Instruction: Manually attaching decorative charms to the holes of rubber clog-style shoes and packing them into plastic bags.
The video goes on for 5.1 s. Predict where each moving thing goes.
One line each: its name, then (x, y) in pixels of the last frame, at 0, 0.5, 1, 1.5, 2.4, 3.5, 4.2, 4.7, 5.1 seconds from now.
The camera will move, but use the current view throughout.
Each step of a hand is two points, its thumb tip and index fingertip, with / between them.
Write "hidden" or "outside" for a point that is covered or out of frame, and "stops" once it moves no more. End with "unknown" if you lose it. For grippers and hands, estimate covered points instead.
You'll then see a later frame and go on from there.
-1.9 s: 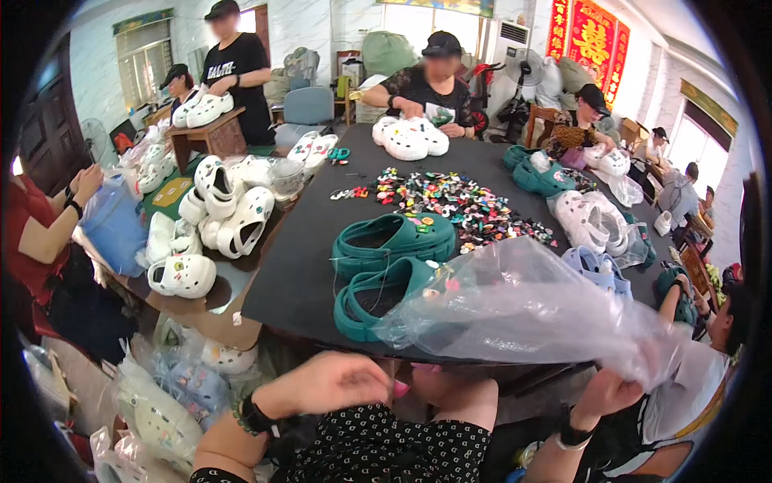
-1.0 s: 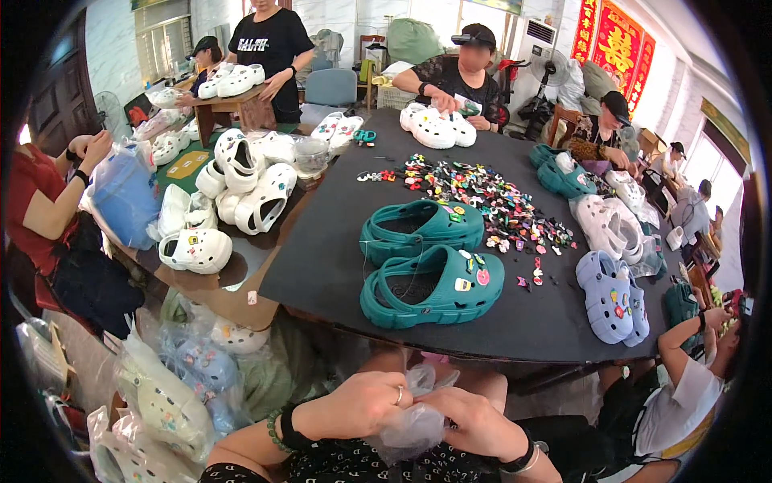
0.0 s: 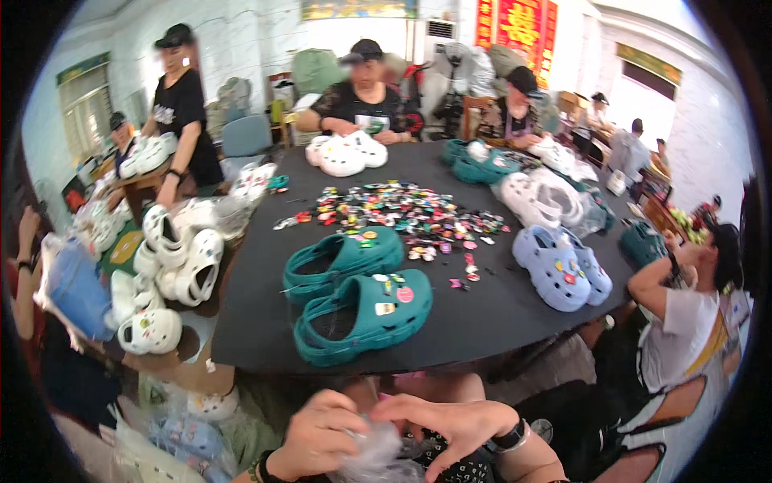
clear plastic bag: (372, 452) (371, 448) (372, 446) (358, 416) (264, 253) hidden (316, 256) stops
teal clog with pink round charm: (364, 316) (364, 316) (364, 316) (364, 316) (364, 316) (364, 316) (363, 315) (365, 316) (342, 305)
left hand: (353, 453)/(352, 451) (351, 453)/(342, 447) (365, 452)/(358, 443) (342, 410)/(346, 389) (251, 268)/(247, 248) (329, 274)/(347, 254) (340, 291)/(340, 308) (378, 293)/(382, 291) (366, 314)/(357, 293)
right hand: (414, 470)/(378, 429) (386, 437)/(388, 430) (383, 434)/(388, 426) (404, 407)/(414, 399) (457, 308)/(456, 300) (452, 312)/(453, 305) (449, 312)/(450, 306) (449, 312)/(450, 306) (451, 306)/(461, 289)

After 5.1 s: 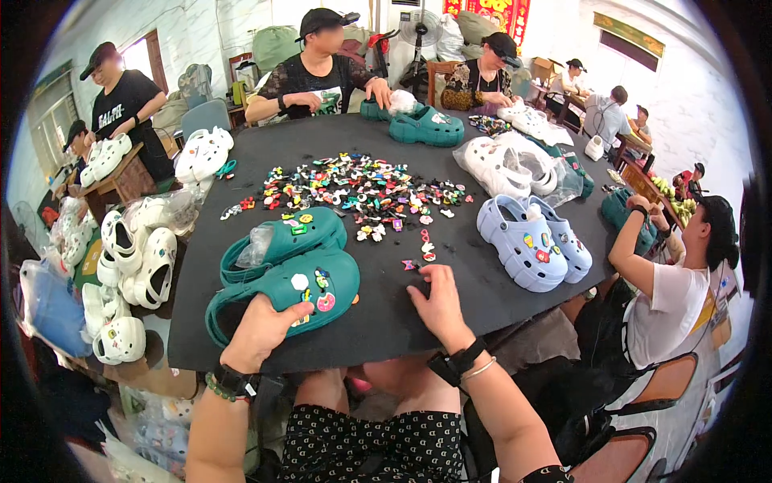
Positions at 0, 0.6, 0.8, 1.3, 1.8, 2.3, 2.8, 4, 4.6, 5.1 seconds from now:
teal clog with pink round charm: (289, 297) (297, 322) (302, 320) (298, 323) (299, 326) (298, 326) (296, 331) (297, 330) (298, 332) (294, 335)
small pink and white charm: (429, 256) (428, 257) (413, 267) (327, 336) (323, 334) (327, 344) (329, 343) (325, 347) (324, 340) (322, 349)
left hand: (310, 308)/(302, 284) (314, 314)/(314, 296) (318, 314)/(319, 297) (313, 313)/(317, 305) (322, 331)/(318, 314) (327, 342)/(316, 315) (328, 343)/(317, 314) (326, 348)/(315, 321) (320, 337)/(313, 314) (325, 350)/(315, 324)
right hand: (413, 289)/(423, 271) (432, 266)/(437, 260) (418, 275)/(418, 267) (336, 342)/(335, 328) (333, 344)/(332, 335) (338, 343)/(348, 285) (337, 343)/(343, 278) (336, 347)/(340, 285) (334, 338)/(342, 281) (335, 349)/(338, 285)

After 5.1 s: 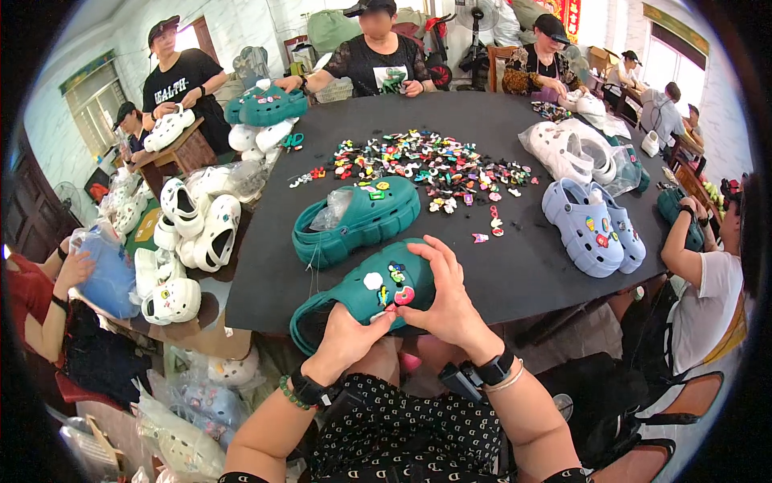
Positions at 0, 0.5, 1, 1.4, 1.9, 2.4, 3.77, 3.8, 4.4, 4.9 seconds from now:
clear plastic bag: (332, 210) (332, 210) (332, 210) (332, 210) (343, 203) (210, 223) hidden hidden hidden hidden
teal clog with pink round charm: (368, 293) (365, 289) (350, 284) (359, 281) (375, 259) (247, 252) (176, 255) stops
teal clog: (358, 219) (358, 219) (358, 219) (358, 219) (365, 206) (225, 210) (145, 268) stops
small pink and white charm: (393, 309) (394, 303) (399, 276) (399, 276) (414, 248) (273, 233) hidden hidden hidden hidden
left hand: (394, 312)/(387, 286) (394, 302)/(389, 281) (337, 291)/(326, 269) (343, 273)/(334, 260) (355, 247)/(343, 232) (232, 255)/(219, 239) outside outside outside outside
right hand: (404, 312)/(415, 248) (404, 304)/(415, 244) (470, 273)/(474, 257) (469, 272)/(471, 260) (471, 272)/(472, 260) (475, 273)/(476, 261) (561, 211)/(564, 200) (568, 209)/(574, 195) (576, 237)/(600, 201) (577, 243)/(597, 208)

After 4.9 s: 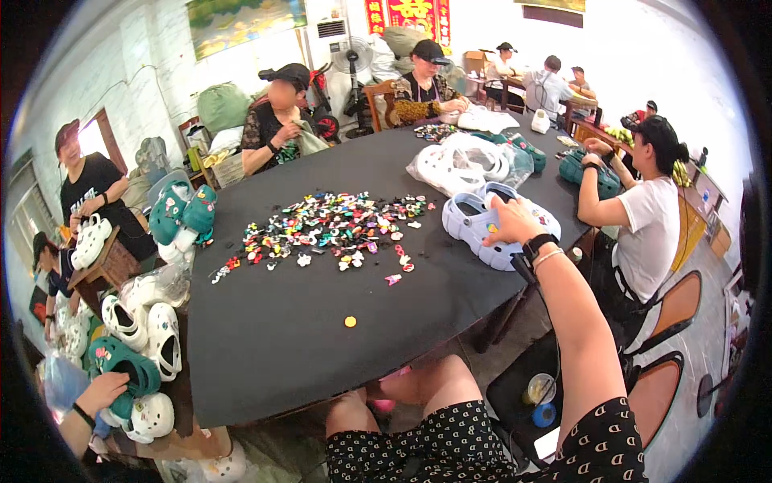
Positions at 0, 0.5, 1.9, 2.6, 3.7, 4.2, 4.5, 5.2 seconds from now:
light blue clog with red charm: (485, 232) (464, 243) (268, 361) (264, 356) (278, 344) stops
light blue clog: (531, 215) (502, 212) (254, 307) (256, 302) (266, 291) (254, 293) stops
right hand: (487, 246)/(495, 207) (471, 253)/(482, 216) (323, 381)/(299, 367) (316, 369)/(304, 354) (315, 365)/(306, 347) (340, 324)/(336, 304) (397, 253)/(396, 236) (391, 244)/(396, 238)

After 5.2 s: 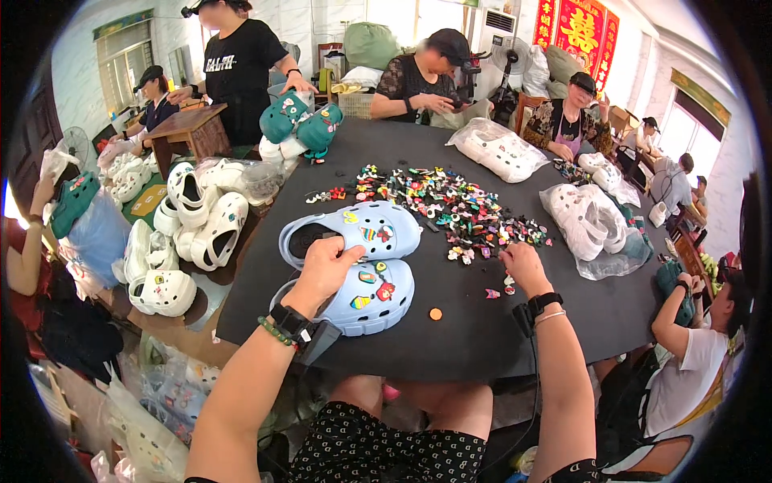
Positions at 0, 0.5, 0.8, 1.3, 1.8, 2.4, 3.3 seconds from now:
light blue clog: (356, 233) (349, 232) (349, 226) (337, 224) (344, 233) (350, 229) (352, 242)
small multicolored charm: (502, 252) (412, 247) (368, 240) (359, 238) (376, 242) (381, 243) (366, 246)
left hand: (361, 250)/(349, 262) (356, 243)/(352, 255) (352, 244)/(357, 243) (348, 238)/(354, 245) (370, 243)/(368, 246) (371, 247)/(360, 262) (350, 233)/(336, 238)
right hand: (500, 258)/(505, 255) (421, 254)/(419, 243) (370, 247)/(375, 238) (368, 242)/(375, 235) (384, 252)/(389, 240) (385, 248)/(406, 199) (433, 286)/(440, 268)

